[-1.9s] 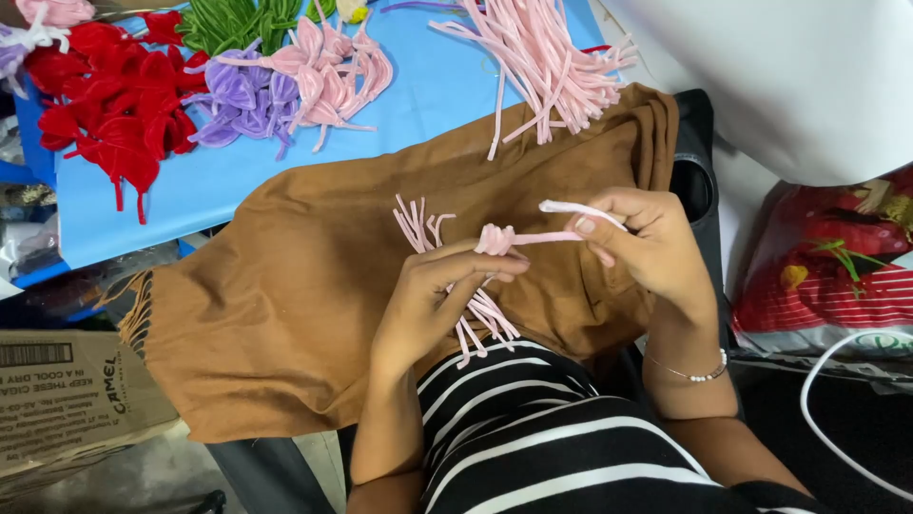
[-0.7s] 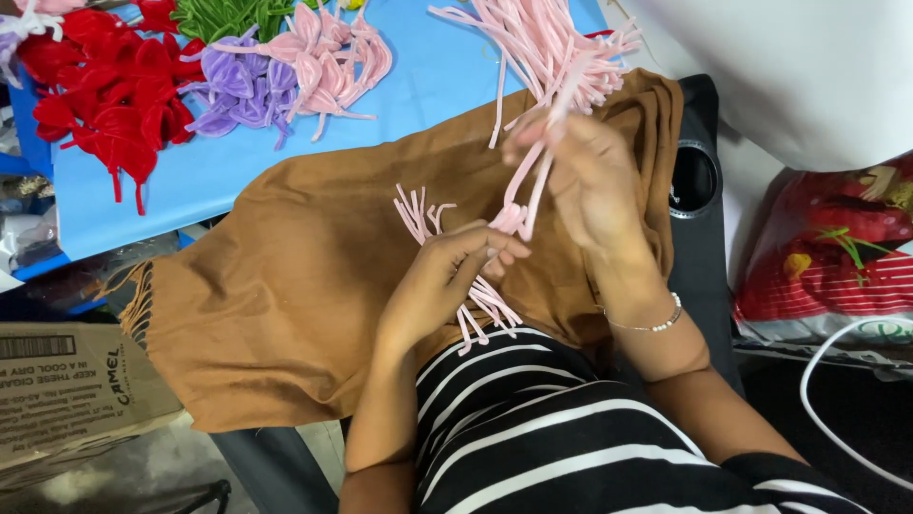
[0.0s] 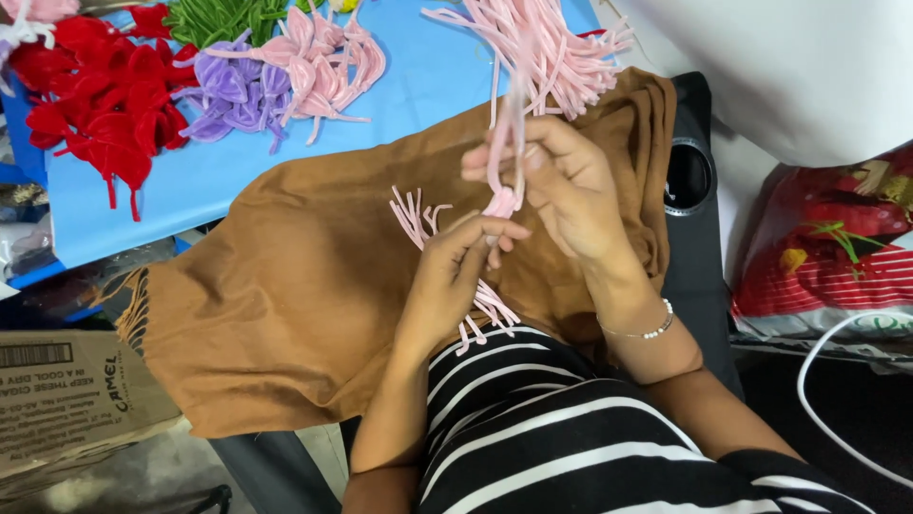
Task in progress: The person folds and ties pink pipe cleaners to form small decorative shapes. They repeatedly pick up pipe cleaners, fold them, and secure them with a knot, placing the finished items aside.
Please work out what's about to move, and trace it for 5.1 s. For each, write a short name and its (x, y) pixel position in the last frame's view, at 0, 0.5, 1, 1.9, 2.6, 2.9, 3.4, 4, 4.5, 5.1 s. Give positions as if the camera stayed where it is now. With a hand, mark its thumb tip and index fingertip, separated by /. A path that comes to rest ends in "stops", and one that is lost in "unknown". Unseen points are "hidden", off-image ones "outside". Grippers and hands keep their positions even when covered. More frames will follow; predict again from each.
knotted pink pipe cleaner bundle: (504, 200) (504, 197) (518, 202) (530, 223) (522, 217) (534, 231) (480, 209) (503, 233) (498, 233) (484, 220)
left hand: (489, 235)/(525, 232) (488, 233)/(526, 231) (495, 238)/(533, 240) (503, 262)/(551, 264) (495, 260)/(545, 248) (501, 264)/(554, 265) (479, 220)/(500, 231) (504, 246)/(519, 259) (496, 246)/(528, 261) (481, 244)/(515, 255)
right hand: (528, 148)/(496, 132) (557, 121)/(530, 136) (591, 128)/(568, 139) (638, 89)/(605, 118) (659, 30)/(621, 86) (665, 27)/(646, 91) (484, 196)/(468, 178) (519, 211)/(496, 218) (510, 209)/(492, 221) (483, 194)/(476, 199)

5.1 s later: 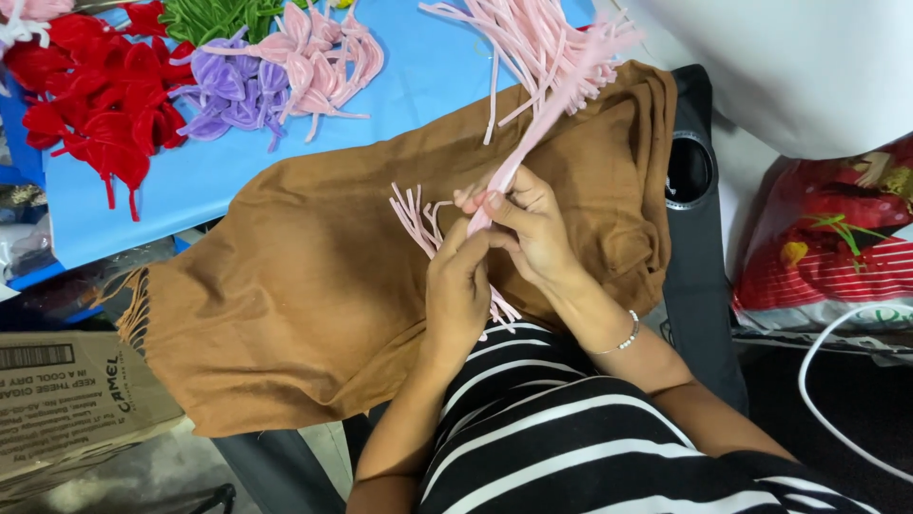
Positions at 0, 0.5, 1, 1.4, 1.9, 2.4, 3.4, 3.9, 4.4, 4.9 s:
knotted pink pipe cleaner bundle: (484, 216) (482, 209) (492, 218) (474, 223) (483, 217) (463, 218) (429, 229) (423, 205) (425, 199) (433, 236)
left hand: (482, 240)/(516, 251) (477, 241)/(514, 242) (488, 249)/(529, 243) (470, 252)/(481, 235) (479, 233)/(493, 233) (453, 233)/(465, 231) (445, 243)/(445, 248) (440, 215)/(439, 213) (442, 206)/(448, 202) (436, 213)/(449, 222)
right hand: (482, 190)/(475, 195) (482, 170)/(468, 180) (503, 160)/(473, 195) (471, 187)/(450, 204) (472, 194)/(454, 219) (542, 125)/(517, 166) (479, 257)/(460, 245) (456, 219)/(449, 208) (464, 208)/(467, 198) (450, 201)/(456, 209)

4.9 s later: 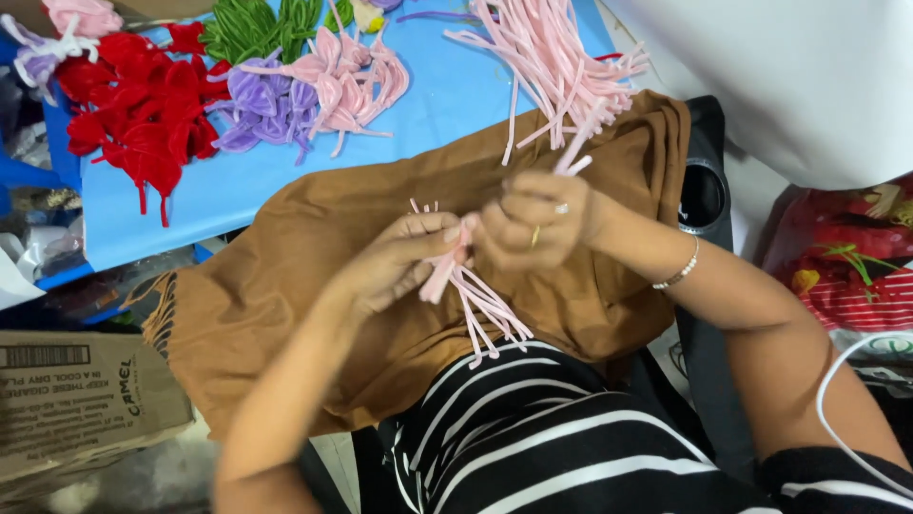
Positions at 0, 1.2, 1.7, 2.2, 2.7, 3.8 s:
knotted pink pipe cleaner bundle: (454, 254) (437, 182) (438, 165) (439, 165) (462, 203) (502, 266)
left hand: (457, 233)/(468, 242) (459, 200)/(455, 205) (452, 188)/(457, 180) (454, 172)/(461, 168) (462, 202)/(467, 168) (464, 224)/(438, 232)
right hand: (473, 222)/(478, 230) (699, 55)/(778, 30) (474, 191)/(474, 191) (471, 187)/(476, 181) (466, 211)/(478, 212) (508, 297)/(514, 311)

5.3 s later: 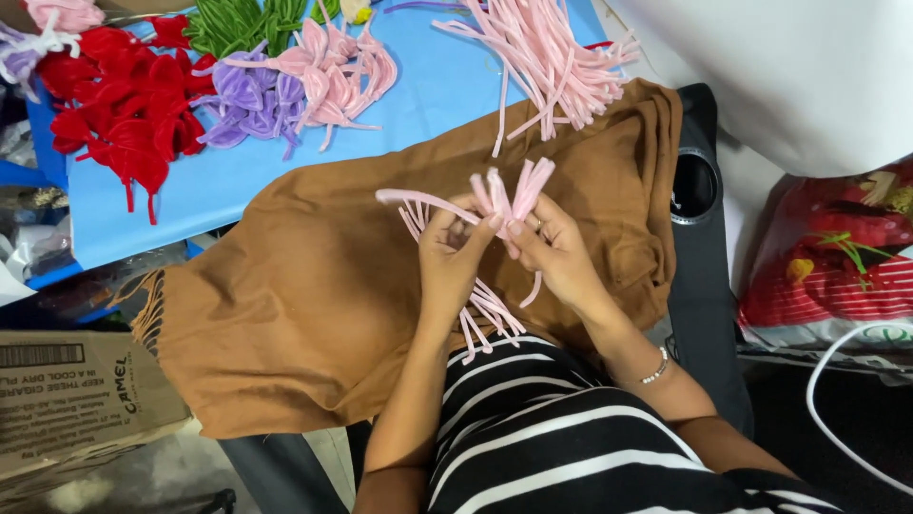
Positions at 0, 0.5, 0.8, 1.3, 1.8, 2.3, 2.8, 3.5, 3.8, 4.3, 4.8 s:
knotted pink pipe cleaner bundle: (508, 207) (503, 209) (517, 207) (508, 207) (501, 181) (508, 183) (509, 181) (505, 200) (530, 173) (509, 199) (508, 223)
left hand: (500, 218)/(490, 198) (490, 211)/(475, 202) (507, 218)/(509, 202) (494, 209)/(488, 194) (475, 167)/(468, 146) (496, 174)/(489, 157) (506, 177)/(515, 149) (487, 163)/(522, 152) (485, 176)/(448, 109) (511, 210)/(510, 172) (519, 246)/(538, 215)
right hand: (509, 221)/(507, 221) (501, 229)/(507, 224) (521, 214)/(512, 209) (506, 226)/(504, 217) (495, 202)/(499, 175) (508, 194)/(511, 186) (499, 202)/(499, 185) (495, 218)/(492, 209) (520, 190)/(524, 171) (509, 211)/(507, 183) (516, 193)/(515, 189)

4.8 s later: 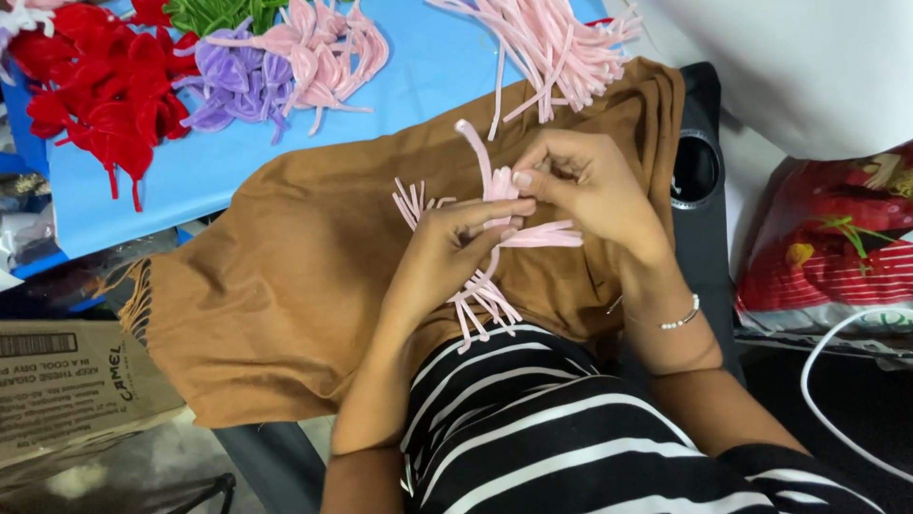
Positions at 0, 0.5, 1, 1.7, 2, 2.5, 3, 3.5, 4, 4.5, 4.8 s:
knotted pink pipe cleaner bundle: (505, 208) (468, 177) (481, 179) (475, 172) (478, 168) (478, 168) (469, 171) (478, 185) (481, 185) (483, 197) (487, 198)
left hand: (516, 232)/(536, 200) (481, 190)/(487, 156) (496, 206)/(511, 195) (498, 202)/(502, 169) (493, 194)/(483, 154) (505, 197)/(495, 157) (487, 191)/(481, 172) (508, 213)/(526, 192) (495, 215)/(518, 201) (491, 232)/(526, 209) (500, 230)/(532, 206)
right hand: (513, 177)/(511, 172) (499, 194)/(500, 170) (487, 163)/(486, 156) (502, 161)/(499, 142) (524, 152)/(539, 118) (517, 156)/(507, 144) (512, 149)/(512, 127) (491, 164)/(484, 148) (478, 177)/(478, 173) (472, 192)/(457, 172) (477, 186)/(468, 174)

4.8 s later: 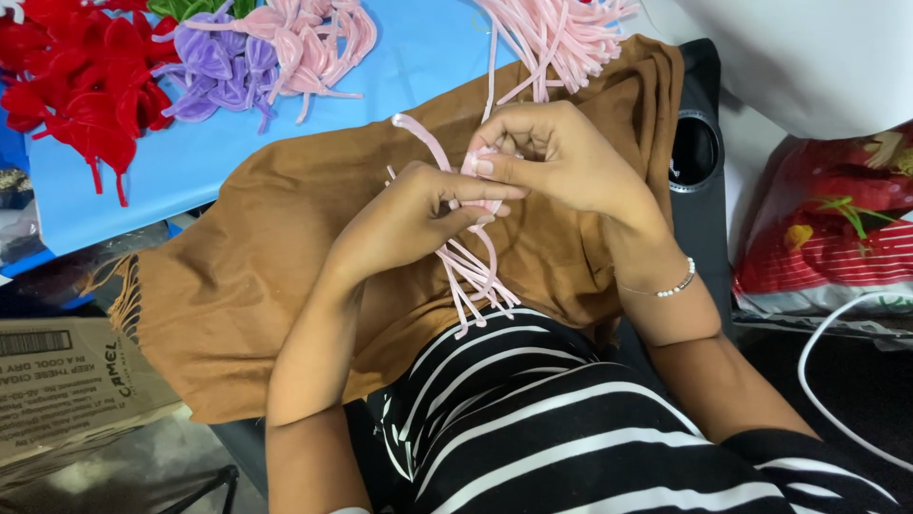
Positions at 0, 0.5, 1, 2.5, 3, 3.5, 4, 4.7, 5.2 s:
knotted pink pipe cleaner bundle: (481, 184) (481, 176) (466, 173) (476, 166) (472, 169) (426, 132) (464, 186) (484, 195) (482, 201)
left hand: (495, 217)/(528, 192) (496, 207)/(523, 188) (475, 201)/(507, 192) (480, 200)/(511, 162) (480, 200)/(509, 163) (453, 156)/(447, 99) (489, 219)/(504, 167) (502, 227)/(520, 199) (509, 229)/(522, 188)
right hand: (470, 172)/(460, 160) (479, 154)/(479, 153) (460, 160)/(445, 143) (483, 123)/(467, 124) (481, 138)/(484, 142) (468, 208)/(460, 212) (513, 163)/(510, 161) (505, 157)/(513, 156) (485, 162)/(493, 155)

